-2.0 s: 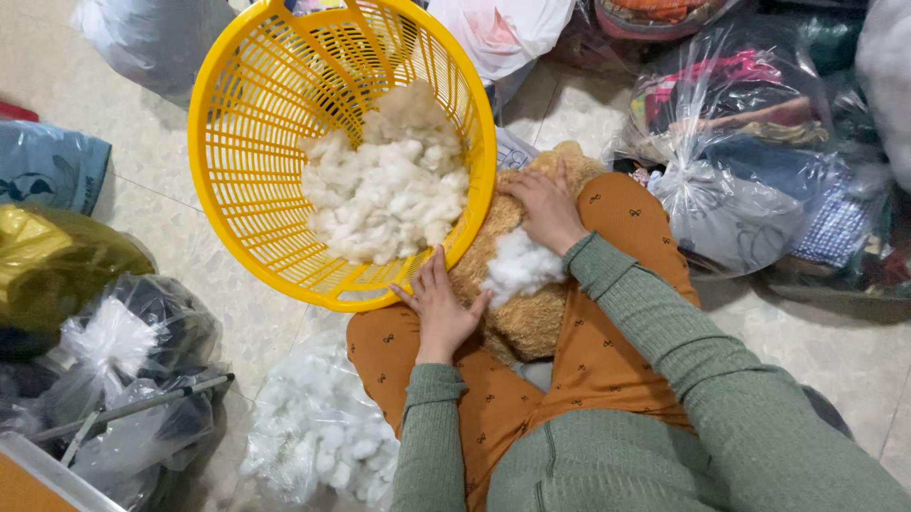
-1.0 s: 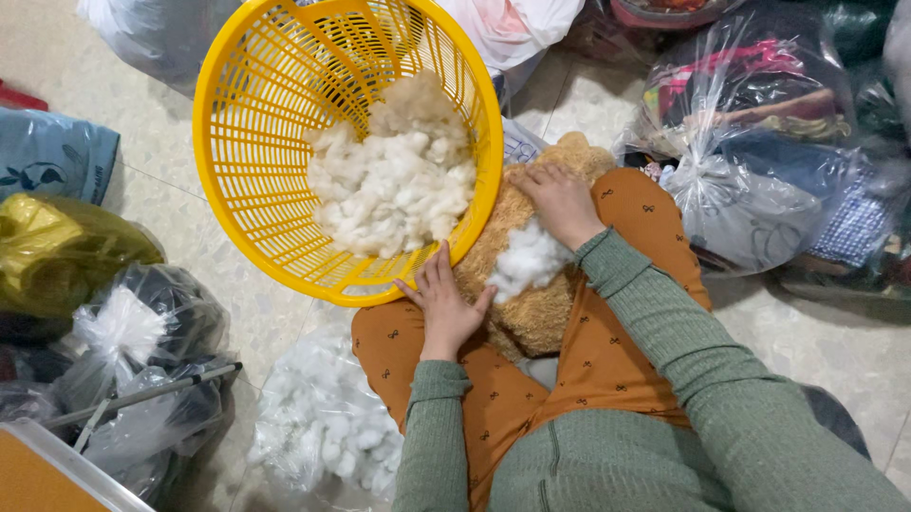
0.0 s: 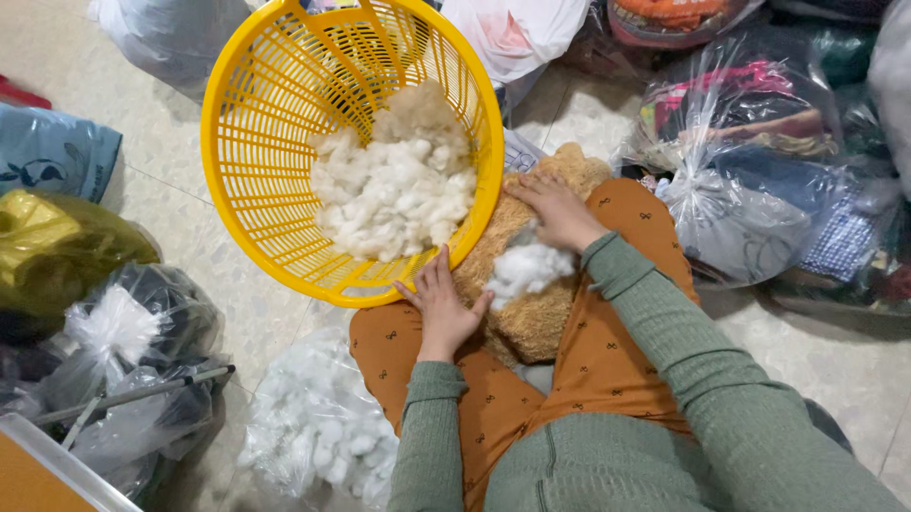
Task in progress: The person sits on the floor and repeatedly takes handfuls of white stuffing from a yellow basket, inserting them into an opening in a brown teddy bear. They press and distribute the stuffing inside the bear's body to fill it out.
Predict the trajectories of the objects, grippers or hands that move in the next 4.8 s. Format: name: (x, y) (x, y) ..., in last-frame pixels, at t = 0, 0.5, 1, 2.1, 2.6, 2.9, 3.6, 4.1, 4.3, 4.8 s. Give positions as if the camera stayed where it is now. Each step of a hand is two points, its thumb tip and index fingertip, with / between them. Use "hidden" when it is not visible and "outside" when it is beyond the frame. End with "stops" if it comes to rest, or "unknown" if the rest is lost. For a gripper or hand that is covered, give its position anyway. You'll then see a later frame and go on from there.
right hand: (529, 232)/(507, 187) (565, 263)/(518, 199) (530, 227)/(521, 190) (511, 243)/(516, 197) (517, 201)/(513, 187) (507, 250)/(510, 212) (521, 227)/(513, 211) (512, 238)/(496, 174) (535, 226)/(528, 157) (534, 232)/(516, 173)

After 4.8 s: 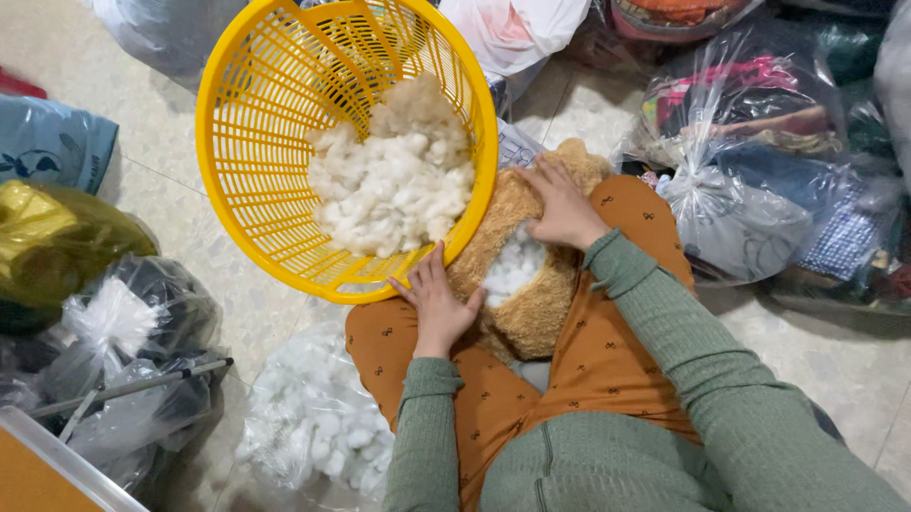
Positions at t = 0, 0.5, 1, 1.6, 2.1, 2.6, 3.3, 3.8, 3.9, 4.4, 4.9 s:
yellow plastic basket: (346, 145) (341, 144) (344, 144) (341, 145) (342, 146) (339, 147) (340, 143) (332, 151) (330, 150) (320, 163) (318, 148)
brown teddy bear: (528, 259) (523, 257) (524, 257) (524, 256) (526, 258) (523, 258) (525, 257) (518, 257) (518, 255) (510, 258) (499, 259)
left hand: (486, 293)/(438, 243) (484, 290)/(437, 242) (486, 291)/(437, 242) (485, 290)/(436, 242) (486, 291)/(437, 243) (483, 281)/(435, 239) (483, 280)/(439, 241) (471, 260)/(436, 240) (471, 258)/(436, 238) (457, 254)/(433, 236) (493, 261)/(432, 224)
right hand: (534, 227)/(516, 167) (536, 218)/(519, 169) (545, 203)/(524, 160) (542, 215)/(513, 164) (512, 248)/(500, 170) (514, 240)/(505, 167) (514, 239)/(499, 172) (510, 236)/(498, 171) (510, 233)/(501, 170) (507, 245)/(504, 191) (478, 233)/(470, 187)

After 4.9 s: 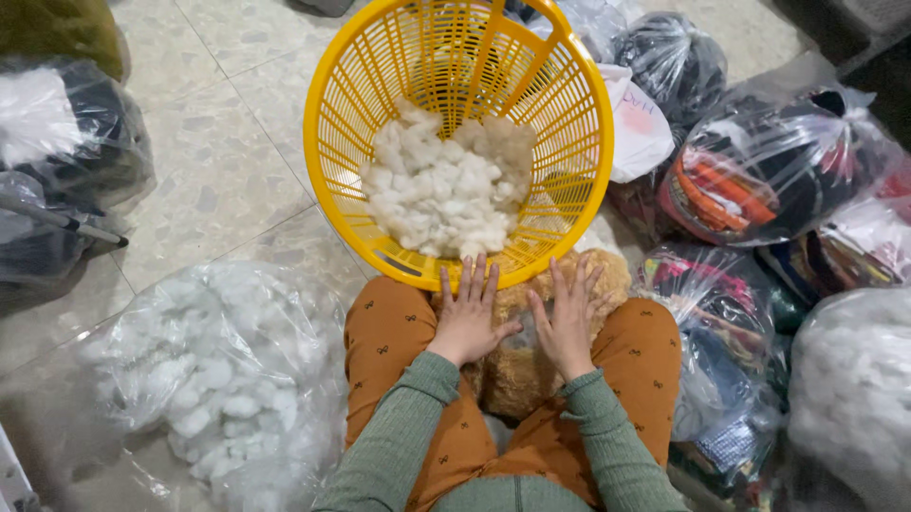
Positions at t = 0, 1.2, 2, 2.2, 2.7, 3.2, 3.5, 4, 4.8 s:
brown teddy bear: (531, 327) (529, 333) (544, 336) stops
handful of white stuffing: hidden (488, 232) (589, 248) (593, 304) (564, 305) (550, 326) stops
right hand: (530, 296)/(553, 260) (484, 255)/(485, 247) (616, 263)/(606, 252) (619, 313)/(613, 294) (578, 313)/(605, 280) (553, 353)/(557, 319) (559, 327)/(564, 322) (574, 292)/(594, 251) (568, 329)/(567, 318)

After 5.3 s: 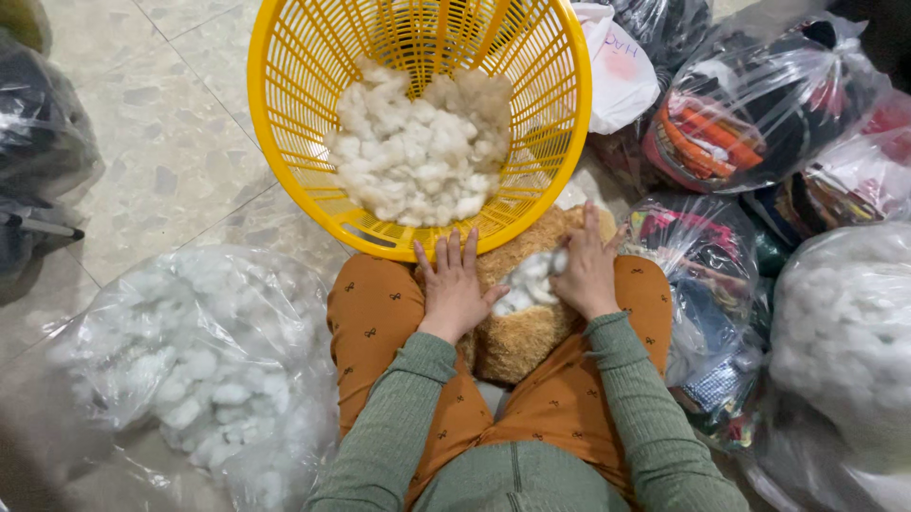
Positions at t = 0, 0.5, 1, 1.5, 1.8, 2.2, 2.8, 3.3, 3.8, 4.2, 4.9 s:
right hand: (556, 268)/(564, 239) (555, 257)/(565, 209) (522, 279)/(566, 219) (563, 256)/(574, 216) (570, 259)/(582, 216) (555, 273)/(566, 218) (574, 250)/(574, 213) (541, 265)/(565, 214) (578, 248)/(565, 213) (540, 269)/(566, 201) (557, 256)/(571, 220)

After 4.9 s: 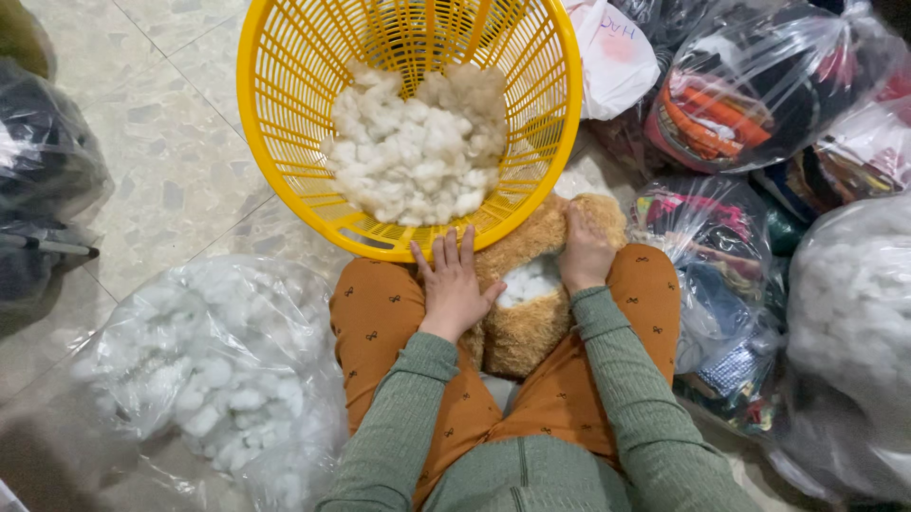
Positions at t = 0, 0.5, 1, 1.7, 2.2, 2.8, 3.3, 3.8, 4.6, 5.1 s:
yellow plastic basket: (410, 104) (411, 103) (410, 102) (407, 103) (412, 101) (418, 99) (425, 98) (442, 97) stops
left hand: (503, 281)/(464, 225) (504, 284)/(465, 226) (503, 282)/(464, 224) (502, 282)/(462, 225) (500, 282)/(463, 225) (504, 280)/(464, 225) (493, 277)/(459, 223) (488, 274)/(459, 219) (486, 270)/(458, 218) (482, 264)/(457, 219)
right hand: (562, 249)/(574, 211) (557, 238)/(546, 225) (560, 250)/(553, 216) (570, 222)/(566, 196) (562, 259)/(572, 207) (539, 261)/(562, 213) (532, 255)/(553, 216) stops

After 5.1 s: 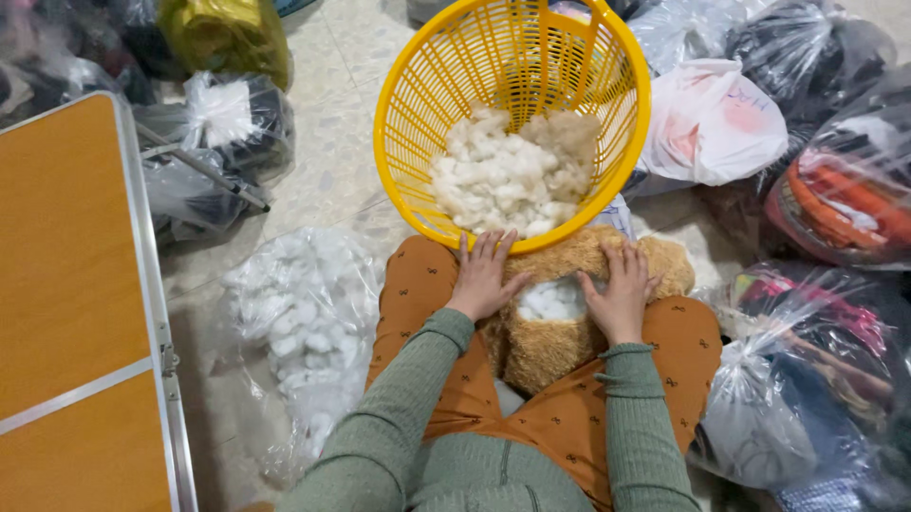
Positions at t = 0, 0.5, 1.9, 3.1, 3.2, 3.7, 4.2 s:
yellow plastic basket: (511, 121) (510, 122) (516, 112) (521, 115) (523, 113) (510, 118) (582, 114)
brown teddy bear: (562, 304) (565, 299) (562, 298) (544, 311) (546, 310) (568, 302) (568, 302)
left hand: (527, 274)/(512, 230) (525, 268)/(511, 229) (526, 266)/(512, 230) (529, 274)/(520, 236) (530, 273)/(521, 235) (521, 264)/(517, 236) (520, 250)/(535, 237)
right hand: (579, 276)/(604, 244) (576, 273)/(600, 243) (580, 274)/(599, 244) (566, 238)/(574, 225) (570, 231)/(576, 227) (564, 231)/(572, 225) (580, 247)/(593, 245)

